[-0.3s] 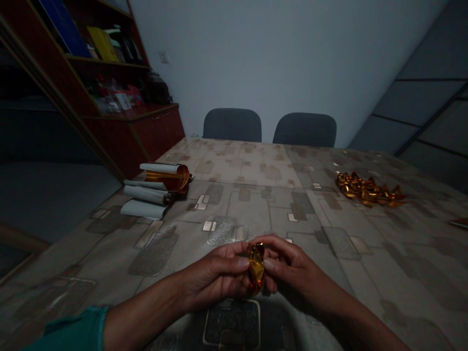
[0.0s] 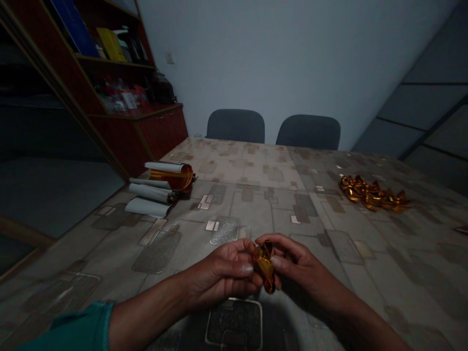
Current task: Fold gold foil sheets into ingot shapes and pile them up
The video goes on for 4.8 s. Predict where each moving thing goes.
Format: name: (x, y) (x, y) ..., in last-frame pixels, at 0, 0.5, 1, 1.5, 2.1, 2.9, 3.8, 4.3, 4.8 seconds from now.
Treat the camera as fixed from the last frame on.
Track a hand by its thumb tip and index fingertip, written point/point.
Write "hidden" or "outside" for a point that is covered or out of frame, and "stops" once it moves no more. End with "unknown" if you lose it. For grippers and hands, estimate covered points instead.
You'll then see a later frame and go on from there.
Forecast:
folded gold foil ingot: (264, 267) (254, 246) (259, 243) (257, 247) (260, 246) (259, 243) stops
left hand: (254, 269)/(261, 249) (255, 253)/(250, 233) (252, 253)/(245, 235) (250, 255)/(254, 238) (256, 260)/(255, 236) (253, 247)/(247, 240) (254, 248)/(247, 250) stops
right hand: (268, 262)/(256, 246) (268, 266)/(256, 233) (264, 255)/(258, 242) (266, 254)/(259, 236) (270, 247)/(264, 242) (267, 252)/(262, 246) (265, 256)/(262, 251) (266, 257)/(258, 242) (264, 255)/(258, 243)

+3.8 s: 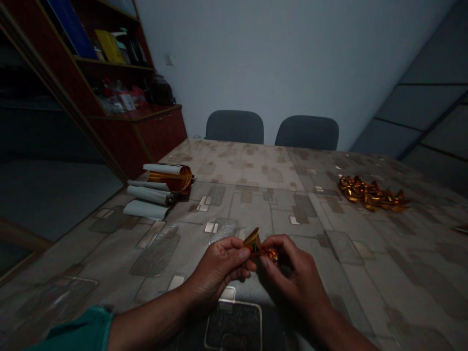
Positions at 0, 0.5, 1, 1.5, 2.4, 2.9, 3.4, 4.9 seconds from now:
folded gold foil ingot: (257, 247) (256, 246) (256, 245) (258, 249) (253, 244) (255, 245) (256, 248) (252, 260)
left hand: (253, 250)/(246, 252) (253, 250)/(245, 253) (253, 248)/(247, 254) (258, 253)/(248, 260) (253, 248)/(245, 254) (256, 253)/(247, 260) (258, 255)/(259, 259) (249, 254)/(264, 249)
right hand: (265, 257)/(261, 252) (265, 259)/(257, 244) (263, 257)/(257, 244) (263, 259)/(255, 243) (262, 260)/(262, 266) (265, 256)/(270, 269) (261, 260)/(271, 268) (272, 251)/(263, 235)

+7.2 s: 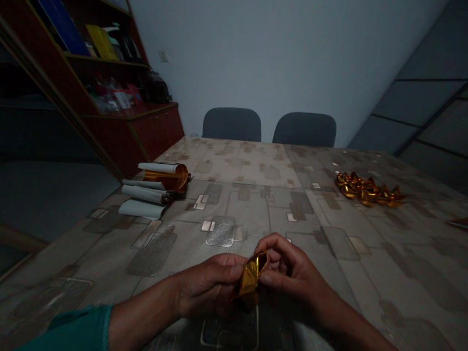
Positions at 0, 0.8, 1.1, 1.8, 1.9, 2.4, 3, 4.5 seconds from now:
folded gold foil ingot: (252, 276) (251, 279) (251, 260) (256, 250) (258, 251) (258, 250) (258, 246) (252, 245)
left hand: (245, 271)/(259, 280) (246, 269)/(255, 280) (245, 240)/(247, 254) (252, 258)/(259, 251) (252, 257)/(260, 249) (251, 256)/(257, 238) (248, 254)/(253, 234) (245, 241)/(248, 242)
right hand: (259, 279)/(257, 262) (253, 285)/(262, 270) (257, 265)/(267, 259) (252, 263)/(251, 249) (256, 264)/(253, 244) (261, 260)/(252, 240) (262, 252)/(256, 244) (257, 256)/(252, 248)

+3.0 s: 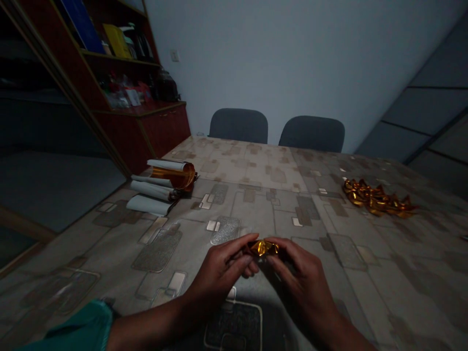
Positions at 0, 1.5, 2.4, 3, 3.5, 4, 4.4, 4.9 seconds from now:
folded gold foil ingot: (263, 250) (258, 248) (257, 248) (260, 263) (257, 246) (260, 252) (256, 260) (251, 262)
left hand: (253, 256)/(259, 237) (252, 243)/(254, 244) (252, 245)/(256, 251) (257, 254)/(266, 264) (251, 245)/(256, 246) (259, 261)/(254, 236) (263, 271)/(270, 249) (266, 273)/(275, 245)
right hand: (267, 256)/(262, 248) (263, 260)/(258, 251) (263, 264)/(263, 257) (268, 262)/(264, 265) (272, 254)/(264, 248) (269, 259)/(263, 252) (270, 261)/(253, 251) (265, 264)/(257, 264)

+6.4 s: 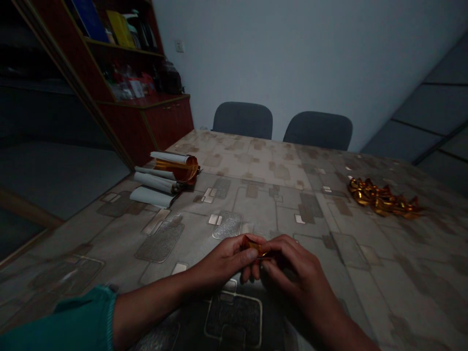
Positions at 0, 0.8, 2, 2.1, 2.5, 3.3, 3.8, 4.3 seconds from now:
folded gold foil ingot: (259, 252) (258, 244) (260, 250) (260, 249) (270, 248) (264, 244) (266, 243) (264, 248)
left hand: (261, 250)/(270, 248) (257, 240)/(261, 250) (255, 245)/(265, 252) (254, 242)/(264, 249) (257, 258)/(255, 241) (259, 251)/(263, 233) (251, 233)/(260, 236) (251, 238)/(256, 236)
right hand: (266, 261)/(256, 256) (264, 259)/(259, 256) (259, 271)/(258, 248) (261, 269)/(267, 238) (271, 258)/(268, 246) (266, 252)/(262, 237) (271, 251)/(270, 243) (271, 255)/(268, 243)

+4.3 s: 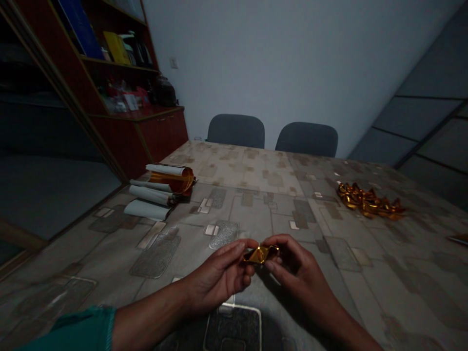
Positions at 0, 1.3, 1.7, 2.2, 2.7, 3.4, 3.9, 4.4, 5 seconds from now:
folded gold foil ingot: (260, 255) (259, 251) (258, 250) (256, 248) (256, 249) (258, 253) (259, 266) (259, 271) (259, 272)
left hand: (248, 246)/(253, 245) (255, 258)/(252, 243) (255, 259)/(250, 241) (256, 257)/(249, 240) (257, 259)/(252, 240) (257, 257)/(257, 240) (255, 260)/(253, 246) (258, 268)/(250, 268) (261, 271)/(252, 270)
right hand: (267, 263)/(264, 250) (261, 264)/(264, 259) (259, 261)/(266, 258) (264, 259)/(268, 270) (263, 259)/(266, 272) (257, 267)/(271, 277) (261, 264)/(263, 259) (258, 273)/(268, 263) (260, 273)/(266, 262)

